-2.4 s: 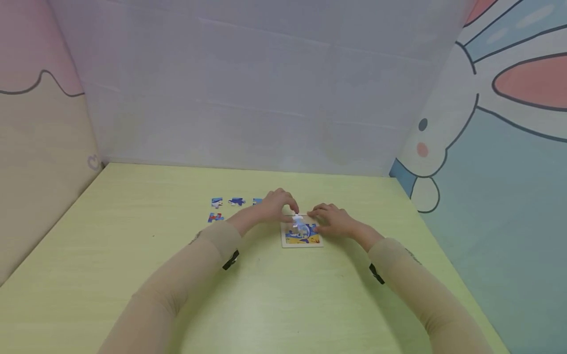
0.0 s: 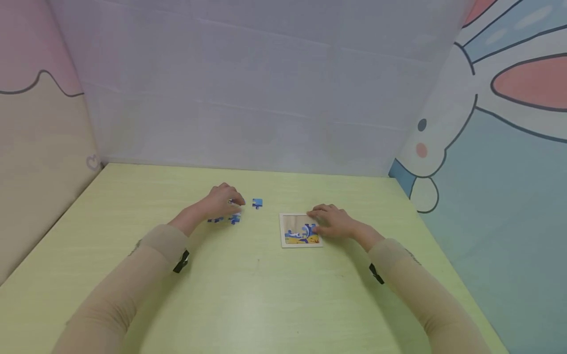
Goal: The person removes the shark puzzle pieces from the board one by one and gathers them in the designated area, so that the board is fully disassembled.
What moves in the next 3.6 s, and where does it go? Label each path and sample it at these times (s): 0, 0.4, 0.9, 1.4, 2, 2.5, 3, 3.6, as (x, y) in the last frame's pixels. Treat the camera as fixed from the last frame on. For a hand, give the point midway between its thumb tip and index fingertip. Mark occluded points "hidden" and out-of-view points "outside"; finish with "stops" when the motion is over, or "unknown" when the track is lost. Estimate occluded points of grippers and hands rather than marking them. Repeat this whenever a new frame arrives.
left hand: (241, 208) (260, 206) (289, 213) (303, 223) stops

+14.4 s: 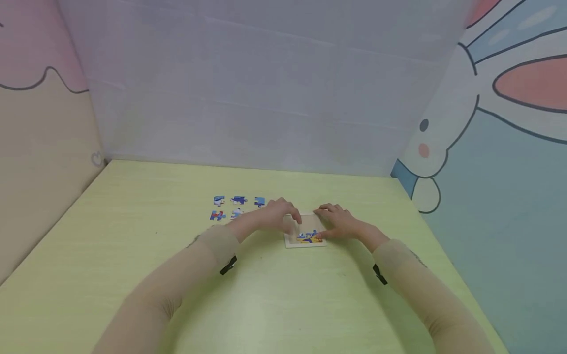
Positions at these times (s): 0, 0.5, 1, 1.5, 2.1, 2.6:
blue, white and yellow edge puzzle piece: (306, 238) (306, 238) (305, 237) (304, 236) (300, 232) (286, 228)
left hand: (296, 229) (299, 237) (300, 238) (298, 238) (294, 232) (279, 229)

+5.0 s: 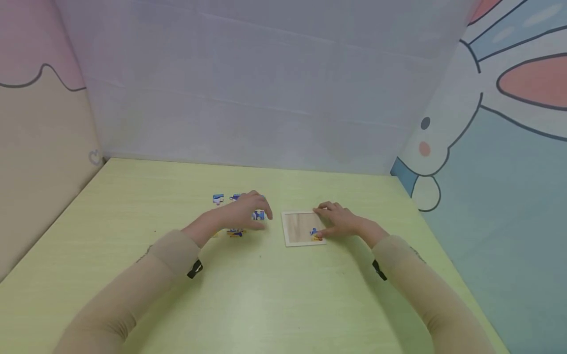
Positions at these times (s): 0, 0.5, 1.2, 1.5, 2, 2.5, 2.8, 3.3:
orange and blue corner puzzle piece: (316, 235) (316, 235) (316, 235) (313, 234) (313, 233) (314, 233) (313, 233) (305, 228)
left hand: (266, 224) (290, 231) (306, 230) (309, 231) (309, 231) (311, 230) (311, 229) (302, 224)

